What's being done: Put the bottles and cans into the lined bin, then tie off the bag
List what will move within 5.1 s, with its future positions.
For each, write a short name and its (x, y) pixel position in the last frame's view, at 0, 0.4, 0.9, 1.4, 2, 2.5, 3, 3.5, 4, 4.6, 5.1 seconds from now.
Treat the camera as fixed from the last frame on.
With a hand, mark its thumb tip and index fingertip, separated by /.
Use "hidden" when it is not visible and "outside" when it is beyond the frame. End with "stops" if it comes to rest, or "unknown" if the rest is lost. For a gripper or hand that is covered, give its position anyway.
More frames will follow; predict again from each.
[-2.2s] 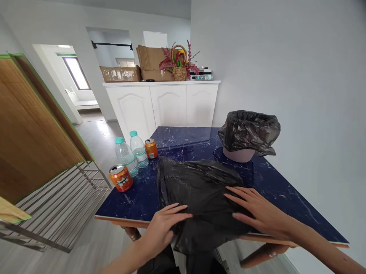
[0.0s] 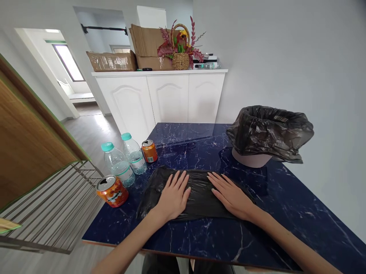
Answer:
spare black plastic bag: (199, 195) (191, 196) (198, 198) (200, 201) (204, 197) (207, 213) (235, 255) (243, 237) (231, 215) (228, 227) (228, 216)
left hand: (189, 190)/(190, 176) (170, 188)/(171, 175) (170, 188)/(172, 175) (163, 205)/(165, 189) (145, 230)/(148, 214) (141, 230)/(130, 206) (199, 239)/(190, 248) (214, 207)/(226, 195) (209, 241)/(219, 225) (205, 209)/(209, 200) (226, 230)/(227, 212)
right hand: (213, 192)/(206, 176) (213, 193)/(205, 178) (240, 185)/(240, 179) (249, 188)/(251, 187) (160, 227)/(158, 209) (177, 244)/(169, 251) outside/(258, 241) (259, 247)/(259, 217) (254, 247)/(236, 234) (242, 204)/(237, 202) (220, 215)/(212, 194)

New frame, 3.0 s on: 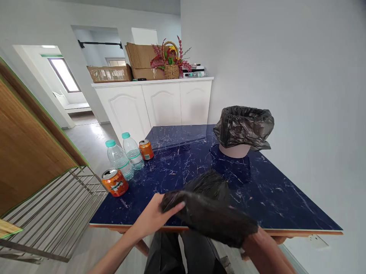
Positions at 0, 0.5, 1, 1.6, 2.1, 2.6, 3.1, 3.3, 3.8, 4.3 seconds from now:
spare black plastic bag: (207, 207) (212, 196) (210, 188) (206, 195) (208, 190) (205, 196) (201, 197) (203, 198) (255, 178) hidden
left hand: (184, 203)/(179, 214) (199, 185)/(207, 176) (195, 212)/(203, 200) (192, 189)/(196, 183) (210, 205)/(211, 193) (202, 207)/(207, 192) (168, 196)/(173, 189) (168, 196)/(173, 191) stops
right hand: (242, 220)/(229, 204) (230, 208)/(229, 187) (229, 213)/(217, 206) (222, 184)/(220, 185) (204, 193)/(199, 179) (206, 193)/(200, 180) (218, 193)/(219, 190) (218, 192)/(221, 189) (262, 169)/(263, 166) unknown

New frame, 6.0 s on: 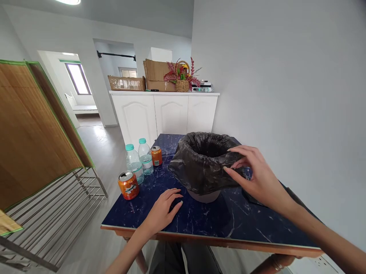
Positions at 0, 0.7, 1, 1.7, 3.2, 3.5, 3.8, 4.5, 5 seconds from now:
mauve plastic bin: (204, 184) (221, 181) stops
translucent black bin liner: (205, 162) (227, 157) stops
clear bottle with teal cap: (134, 164) (134, 164) (135, 165) (163, 80) (190, 155) hidden hidden hidden hidden
clear bottle with teal cap: (145, 157) (145, 157) (145, 157) (145, 157) (145, 157) (145, 157) (145, 158) (219, 142) hidden
left hand: (182, 204)/(184, 198) (135, 153)/(130, 147) (136, 147)/(131, 144) (150, 31)/outside unknown
right hand: (228, 168)/(229, 154) (237, 201)/(235, 197) (235, 203)/(232, 201) stops

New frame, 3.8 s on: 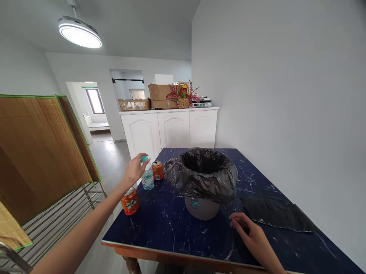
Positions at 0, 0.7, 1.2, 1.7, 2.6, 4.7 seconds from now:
clear bottle with teal cap: (147, 174) (208, 159) hidden hidden hidden hidden
orange soda can: (157, 170) (157, 170) (157, 170) (159, 176) (194, 165) (194, 165)
left hand: (150, 159)/(148, 156) (211, 151)/(213, 144) (163, 154)/(161, 151) (163, 171)/(161, 166) (174, 158)/(173, 152) (183, 164)/(184, 157)
right hand: (233, 220)/(230, 220) (233, 220)/(230, 219) (233, 219)/(230, 220) (232, 219)/(230, 219) (232, 219)/(229, 219) (240, 199)/(232, 200)

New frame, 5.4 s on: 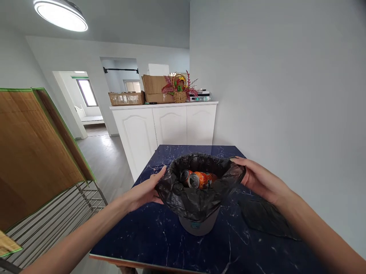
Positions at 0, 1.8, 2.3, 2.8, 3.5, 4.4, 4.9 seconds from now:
translucent black bin liner: (198, 189) (199, 127) (112, 112) (122, 211) (131, 235) outside outside

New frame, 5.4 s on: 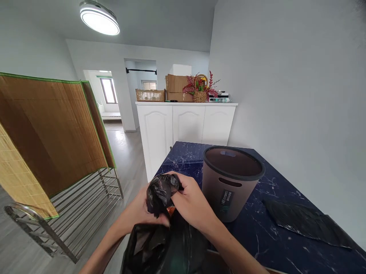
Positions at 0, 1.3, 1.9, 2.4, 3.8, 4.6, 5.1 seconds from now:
translucent black bin liner: (166, 232) (176, 236) (181, 226) (179, 210) (186, 217) stops
left hand: (168, 218)/(165, 189) (179, 171)/(172, 178) (186, 210)/(190, 191) (167, 171)/(169, 181) unknown
right hand: (168, 190)/(155, 193) (163, 218)/(165, 181) (170, 187)/(166, 201) (217, 169)/(201, 179) (178, 183)/(184, 189) (200, 173)/(189, 184) (215, 165)/(206, 171)

